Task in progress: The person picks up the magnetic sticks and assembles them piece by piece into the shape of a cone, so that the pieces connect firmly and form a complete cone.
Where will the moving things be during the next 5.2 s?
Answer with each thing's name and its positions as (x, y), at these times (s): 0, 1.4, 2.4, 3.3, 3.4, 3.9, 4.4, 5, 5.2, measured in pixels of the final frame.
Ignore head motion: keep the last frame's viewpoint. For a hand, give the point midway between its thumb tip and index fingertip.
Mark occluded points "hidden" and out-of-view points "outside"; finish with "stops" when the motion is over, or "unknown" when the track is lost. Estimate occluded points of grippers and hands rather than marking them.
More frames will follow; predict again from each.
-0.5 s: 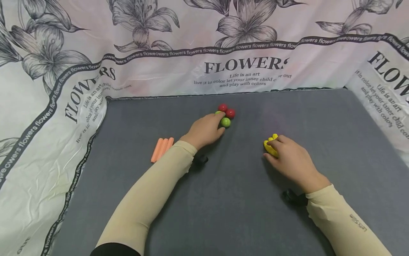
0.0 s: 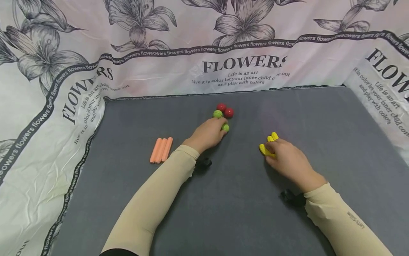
green magnetic ball: (226, 128) (219, 158) (220, 159) (220, 160) (220, 160) (221, 161) (221, 161) (216, 164) (214, 165)
yellow curved magnetic stick: (266, 151) (222, 171) (209, 181) stops
yellow curved magnetic stick: (270, 140) (270, 140) (271, 142) (258, 146) (254, 148) (239, 161) (235, 162) (223, 161) (222, 158)
left hand: (230, 128) (227, 158) (223, 159) stops
right hand: (268, 153) (229, 171) (269, 142) (261, 146) (258, 148) (240, 158) (236, 159) (223, 157) (226, 143)

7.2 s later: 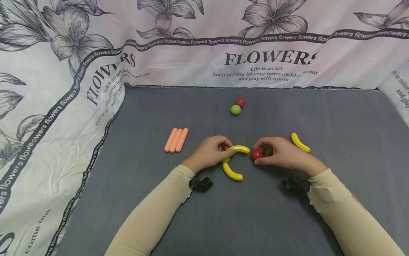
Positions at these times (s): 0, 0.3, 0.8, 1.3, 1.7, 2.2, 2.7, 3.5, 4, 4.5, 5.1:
green magnetic ball: (226, 160) (226, 160) (222, 167) (221, 165) (221, 163) (222, 163) (222, 162) (226, 174) (223, 178) stops
red magnetic ball: (256, 154) (253, 155) (247, 155) (245, 151) (243, 146) (243, 147) (242, 145) (239, 150) (232, 150) (229, 148) (226, 151)
yellow curved magnetic stick: (231, 174) (231, 174) (233, 180) (233, 176) (235, 173) (235, 173) (236, 172) (243, 179) stops
yellow curved magnetic stick: (240, 149) (239, 148) (234, 151) (231, 148) (230, 145) (230, 145) (230, 145) (225, 158) (219, 165) (218, 166) (217, 170)
yellow curved magnetic stick: (299, 144) (299, 144) (299, 144) (298, 142) (298, 141) (288, 142) (264, 149) (255, 151) (247, 150) (244, 149) (244, 149)
right hand: (257, 157) (254, 157) (249, 157) (271, 145) (292, 142) (287, 142) (266, 145) (255, 146) (248, 144) (239, 112) (239, 114)

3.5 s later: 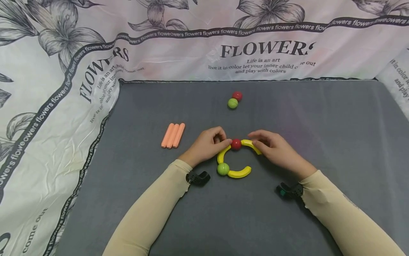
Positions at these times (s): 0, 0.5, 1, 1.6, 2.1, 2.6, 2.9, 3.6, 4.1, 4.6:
green magnetic ball: (223, 169) (221, 173) (221, 176) (221, 176) (221, 176) (221, 176) (221, 176) (221, 176) (221, 176) (239, 173)
green magnetic ball: (233, 103) (233, 103) (233, 103) (232, 108) (244, 126) (258, 146) (252, 149) (250, 146) (248, 143) (248, 141)
red magnetic ball: (236, 144) (229, 145) (226, 143) (224, 146) (223, 143) (222, 143) (223, 143) hidden hidden (223, 151)
yellow curved magnetic stick: (240, 174) (238, 175) (238, 174) (238, 174) (238, 174) (238, 174) (238, 174) (238, 174) (241, 172) (251, 164)
yellow curved magnetic stick: (222, 153) (217, 161) (215, 161) (215, 165) (214, 165) (215, 165) (215, 164) (214, 164) (215, 163) (224, 166)
yellow curved magnetic stick: (252, 145) (245, 145) (241, 143) (241, 143) (239, 141) (239, 140) (238, 140) (236, 139) stops
right hand: (253, 140) (245, 138) (236, 106) (236, 108) (247, 125) (260, 147) (254, 149) (254, 156) (251, 170) (258, 161)

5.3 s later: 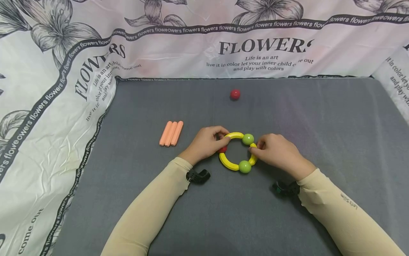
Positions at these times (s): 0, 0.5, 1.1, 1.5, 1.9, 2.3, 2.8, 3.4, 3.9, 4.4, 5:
green magnetic ball: (248, 139) (248, 139) (248, 139) (248, 139) (248, 139) (248, 139) (240, 140) (232, 144) stops
red magnetic ball: (223, 149) (223, 150) (222, 149) (221, 148) (219, 148) (219, 148) (216, 154) (214, 166) stops
yellow curved magnetic stick: (254, 155) (254, 155) (252, 155) (253, 155) (253, 155) (252, 155) (249, 154) (244, 155) stops
yellow curved magnetic stick: (227, 164) (227, 164) (227, 164) (228, 164) (227, 165) (227, 165) (225, 169) (229, 178) stops
yellow curved magnetic stick: (235, 135) (234, 135) (232, 137) (232, 137) (231, 137) (231, 137) (225, 140) (218, 150) stops
peach straight magnetic stick: (177, 133) (177, 133) (177, 133) (177, 133) (177, 133) (181, 129) (185, 124) (211, 130) (230, 134) stops
left hand: (233, 137) (233, 137) (235, 140) (234, 149) (229, 141) (188, 120) (187, 127) (216, 131) (233, 134) (235, 138) (227, 147)
right hand: (258, 153) (258, 152) (256, 153) (255, 153) (255, 153) (252, 149) (247, 148) (241, 151) stops

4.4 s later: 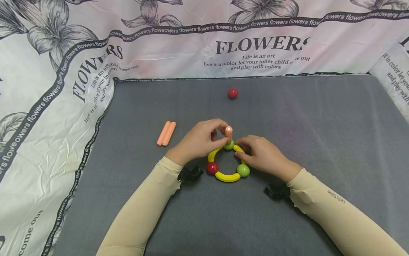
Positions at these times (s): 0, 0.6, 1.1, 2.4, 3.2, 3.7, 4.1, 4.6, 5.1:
green magnetic ball: (243, 170) (243, 170) (239, 176) (229, 170) (229, 170) (229, 170) (222, 165) (205, 154) (205, 147)
green magnetic ball: (229, 145) (229, 145) (234, 147) (241, 144) (241, 145) (241, 145) (240, 144) (234, 151) (228, 163)
red magnetic ball: (212, 168) (212, 168) (211, 163) (212, 145) (212, 145) (212, 145) (213, 139) (216, 130) (228, 137)
yellow curved magnetic stick: (241, 153) (241, 153) (245, 161) (241, 163) (241, 162) (241, 162) (236, 161) (220, 161) (211, 162)
yellow curved magnetic stick: (227, 178) (227, 178) (220, 177) (214, 162) (214, 162) (215, 162) (211, 155) (205, 141) (217, 135)
yellow curved magnetic stick: (214, 152) (215, 150) (221, 147) (226, 138) (226, 138) (226, 138) (228, 134) (229, 135) (236, 146)
peach straight magnetic stick: (229, 134) (230, 134) (237, 136) (245, 134) (245, 134) (245, 134) (245, 133) (239, 141) (231, 156)
peach straight magnetic stick: (169, 134) (169, 134) (169, 134) (186, 129) (212, 132) (212, 132) (214, 126) (219, 119) (235, 127)
left hand: (232, 137) (225, 146) (228, 147) (189, 133) (216, 134) (213, 158) (212, 149) (212, 136) (219, 134)
right hand: (238, 151) (238, 151) (238, 150) (242, 148) (242, 147) (242, 147) (241, 147) (234, 154) (236, 170)

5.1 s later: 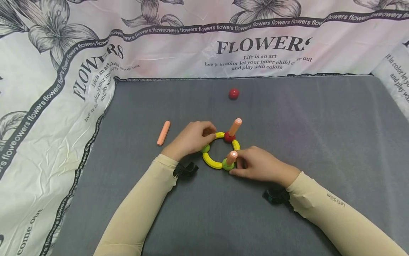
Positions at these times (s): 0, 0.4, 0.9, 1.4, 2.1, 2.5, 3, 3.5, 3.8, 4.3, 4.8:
red magnetic ball: (234, 93) (234, 93) (234, 93) (234, 93) (234, 93) (234, 93) (234, 93) (234, 95) (236, 103) (242, 106) (247, 110)
peach straight magnetic stick: (164, 133) (170, 134) (179, 135) (189, 136) (205, 135) (211, 138) stops
left hand: (219, 135) (187, 118) (166, 132) (198, 132) (209, 144) (212, 148) stops
right hand: (236, 171) (237, 171) (236, 171) (235, 170) (235, 171) (250, 148) (245, 101) (236, 97) (237, 103) (241, 106) (249, 110)

